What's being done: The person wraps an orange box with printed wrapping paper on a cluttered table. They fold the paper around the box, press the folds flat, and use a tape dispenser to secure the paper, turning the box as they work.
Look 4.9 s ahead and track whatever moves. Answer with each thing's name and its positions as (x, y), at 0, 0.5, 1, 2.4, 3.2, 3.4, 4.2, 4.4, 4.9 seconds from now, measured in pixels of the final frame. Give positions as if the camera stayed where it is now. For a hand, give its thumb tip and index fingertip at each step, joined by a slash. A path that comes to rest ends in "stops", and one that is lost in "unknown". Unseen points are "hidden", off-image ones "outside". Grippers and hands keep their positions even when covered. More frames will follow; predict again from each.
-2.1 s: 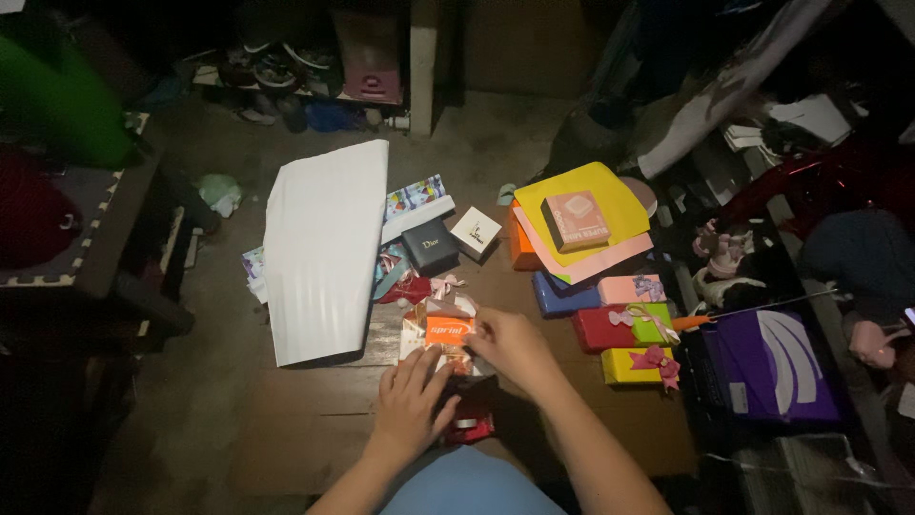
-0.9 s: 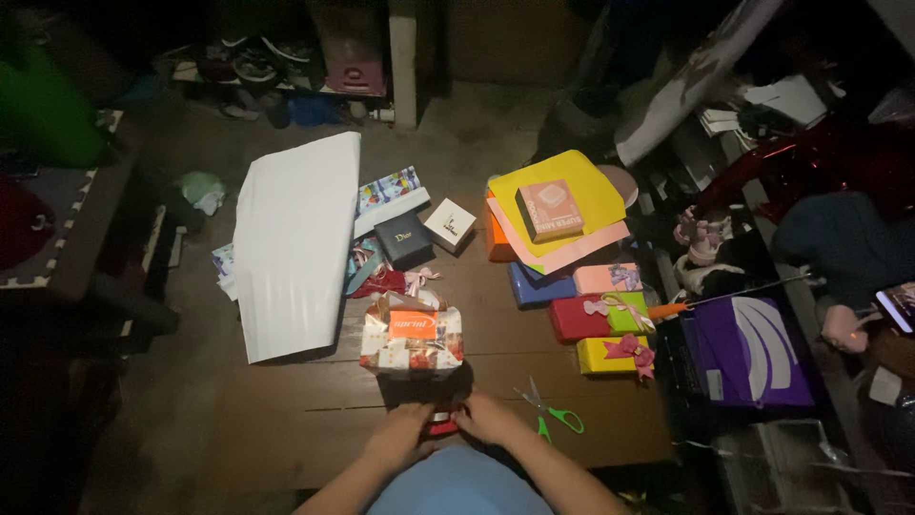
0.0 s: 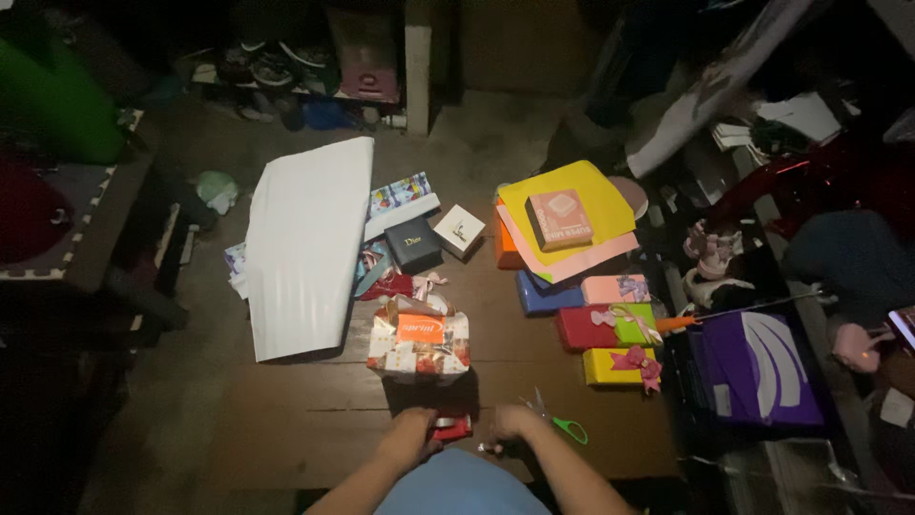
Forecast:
orange box in printed wrapping paper: (419, 343) (419, 343) (419, 343) (440, 354) (437, 359) (438, 358) (444, 353) stops
red tape dispenser: (449, 426) (453, 426) (504, 379) hidden (492, 368) stops
left hand: (438, 448)/(433, 422) (442, 445)/(438, 424) (378, 436)/(372, 418) (445, 423)/(431, 392) (406, 383)/(411, 366) (409, 381)/(411, 369) (419, 367)/(419, 359) (420, 366)/(419, 359) (419, 359)/(416, 352)
right hand: (481, 438)/(492, 444) (461, 444)/(462, 390) (507, 390)/(542, 346) (429, 293)/(417, 266) (469, 393)/(478, 343) (477, 387)/(481, 335) (470, 364)/(506, 319) (471, 364)/(505, 318) (468, 365)/(498, 321)

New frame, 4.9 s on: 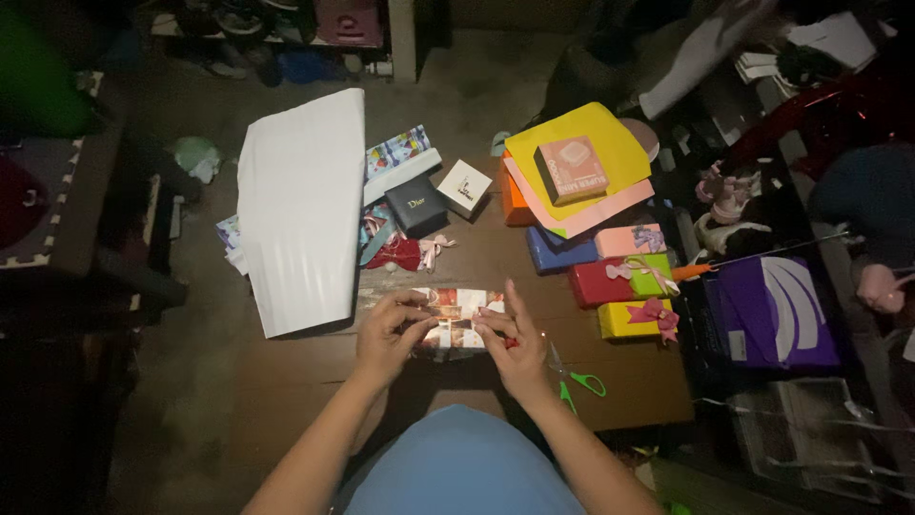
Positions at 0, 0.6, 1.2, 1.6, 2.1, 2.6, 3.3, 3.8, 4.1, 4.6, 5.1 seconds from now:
left hand: (430, 325)/(427, 318) (445, 391)/(458, 361) (455, 383)/(458, 343) (445, 373)/(460, 339) (463, 387)/(462, 334) (456, 384)/(461, 336) (446, 371)/(463, 334) (450, 374)/(464, 336) (445, 374)/(460, 342) (441, 370)/(462, 335) (471, 383)/(460, 322)
right hand: (481, 329)/(509, 282) (481, 329)/(508, 284) (459, 331)/(474, 279) (465, 324)/(479, 287) (489, 317)/(520, 276) (477, 311)/(479, 300) (441, 314)/(448, 317) (441, 310)/(446, 310) (438, 314)/(451, 308) (475, 317)/(490, 301) (540, 342)/(546, 319)

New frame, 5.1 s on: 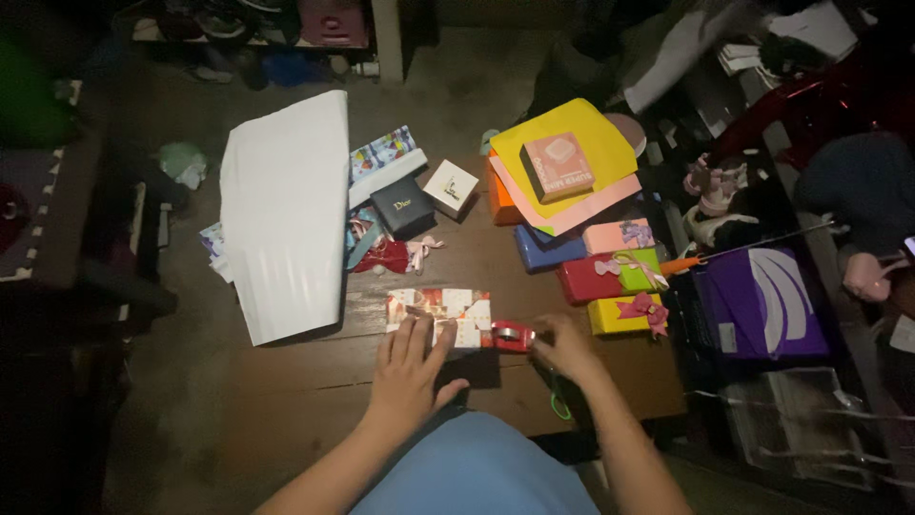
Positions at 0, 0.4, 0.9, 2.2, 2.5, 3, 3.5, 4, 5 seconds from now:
left hand: (463, 384)/(450, 323) (487, 407)/(504, 373) (510, 334)/(509, 301) (499, 336)/(498, 327) (545, 382)/(522, 328) (453, 346)/(454, 349) (445, 318)/(436, 319) (449, 317)/(442, 317) (445, 319)/(430, 297)
right hand: (533, 340)/(539, 317) (513, 346)/(513, 328) (504, 331)/(502, 322) (529, 341)/(538, 334) (552, 344)/(567, 338) (479, 339)/(486, 339) (460, 316)/(470, 299) (462, 314)/(475, 298) (476, 316)/(497, 299)

